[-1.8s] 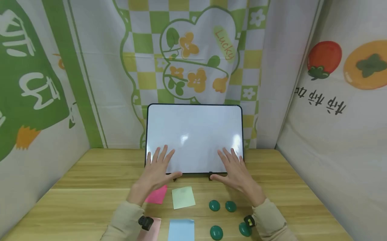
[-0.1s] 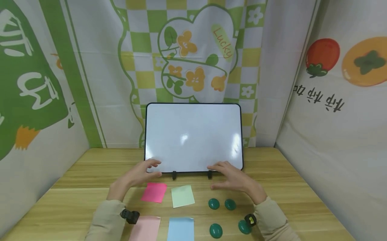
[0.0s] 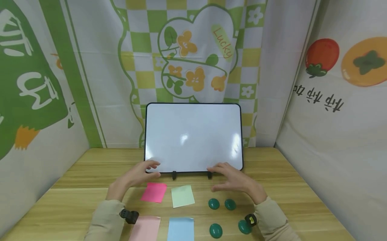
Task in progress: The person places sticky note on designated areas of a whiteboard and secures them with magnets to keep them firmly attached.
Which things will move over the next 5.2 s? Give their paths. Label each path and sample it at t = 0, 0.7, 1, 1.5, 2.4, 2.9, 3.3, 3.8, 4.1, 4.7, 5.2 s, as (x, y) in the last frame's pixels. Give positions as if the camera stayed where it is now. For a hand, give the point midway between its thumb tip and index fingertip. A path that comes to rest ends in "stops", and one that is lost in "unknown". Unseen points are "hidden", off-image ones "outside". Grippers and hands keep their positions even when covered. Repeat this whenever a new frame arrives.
hot pink sticky note: (154, 193) (154, 193) (154, 193) (154, 193) (154, 193) (155, 193) (154, 193) (154, 192) (155, 191) (156, 186) (159, 180)
round green magnet: (214, 204) (214, 204) (214, 204) (214, 204) (214, 204) (214, 204) (215, 202) (215, 201) (214, 201) (213, 201) (210, 195)
left hand: (156, 168) (152, 175) (151, 177) (150, 178) (149, 183) (148, 185) (148, 185) (148, 184) (148, 184) (148, 176) (151, 170)
right hand: (204, 178) (206, 187) (206, 189) (207, 193) (208, 199) (209, 202) (209, 200) (209, 199) (209, 199) (208, 198) (205, 193)

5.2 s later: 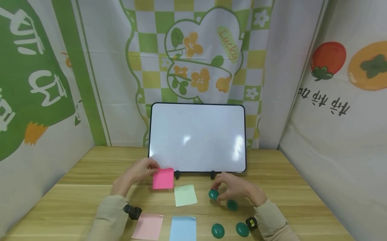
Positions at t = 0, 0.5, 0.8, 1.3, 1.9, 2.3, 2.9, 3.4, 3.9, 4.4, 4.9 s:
hot pink sticky note: (163, 179) (164, 163) (164, 157) (167, 146) stops
round green magnet: (213, 195) (213, 190) (212, 189) (212, 189) (212, 188) (209, 183) (204, 170) (198, 162) (186, 153) (180, 146) (175, 141)
left hand: (155, 169) (156, 156) (156, 149) (159, 139) (161, 136) stops
right hand: (208, 193) (208, 189) (208, 188) (207, 187) (207, 186) (205, 181) (198, 170) (194, 162) (183, 153) (176, 146) (171, 141)

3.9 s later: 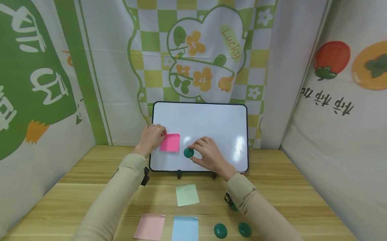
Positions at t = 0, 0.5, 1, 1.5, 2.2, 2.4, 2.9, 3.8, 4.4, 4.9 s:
round green magnet: (189, 153) (182, 145) (177, 141) (175, 136) stops
right hand: (185, 152) (178, 145) (173, 141) (171, 135) (168, 133) (168, 133) (168, 134) (168, 138) (169, 142) (173, 147)

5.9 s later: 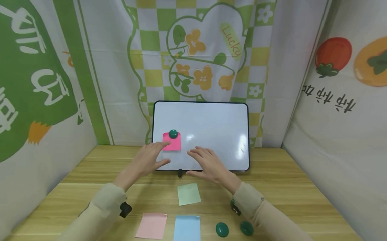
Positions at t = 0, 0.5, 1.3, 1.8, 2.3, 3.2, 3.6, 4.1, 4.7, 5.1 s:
left hand: (166, 150) (164, 158) (164, 173) (162, 181) (160, 191) (153, 205) (151, 208) (147, 212) stops
right hand: (183, 162) (189, 171) (199, 184) (205, 195) (208, 203) (212, 220) (214, 224) (215, 227) stops

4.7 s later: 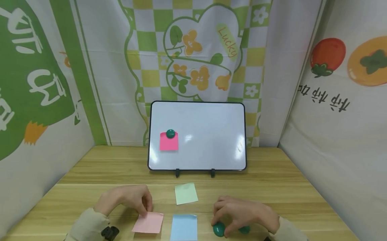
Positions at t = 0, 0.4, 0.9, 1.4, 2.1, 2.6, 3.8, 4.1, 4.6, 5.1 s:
pale pink sticky note: (148, 223) (148, 225) (149, 223) (151, 219) (157, 210) (162, 203) (181, 176) (184, 170) (189, 162) (191, 155)
round green magnet: (219, 230) (219, 229) (219, 229) (218, 227) (216, 221) (214, 216) (209, 192) (207, 187) (206, 178) (206, 174)
left hand: (143, 211) (143, 211) (144, 208) (146, 205) (149, 197) (156, 189) (171, 166) (174, 161) (180, 154) (182, 147)
right hand: (212, 228) (212, 228) (212, 227) (211, 225) (209, 220) (208, 215) (202, 191) (202, 186) (200, 178) (199, 174)

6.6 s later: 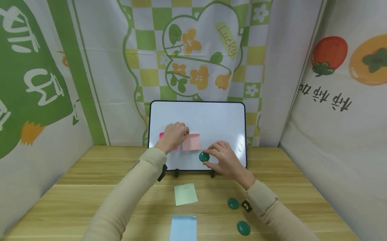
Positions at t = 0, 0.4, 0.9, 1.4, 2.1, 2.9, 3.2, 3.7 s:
round green magnet: (204, 157) (201, 150) (197, 140) (195, 138) (194, 136) stops
right hand: (198, 157) (195, 150) (191, 141) (189, 139) stops

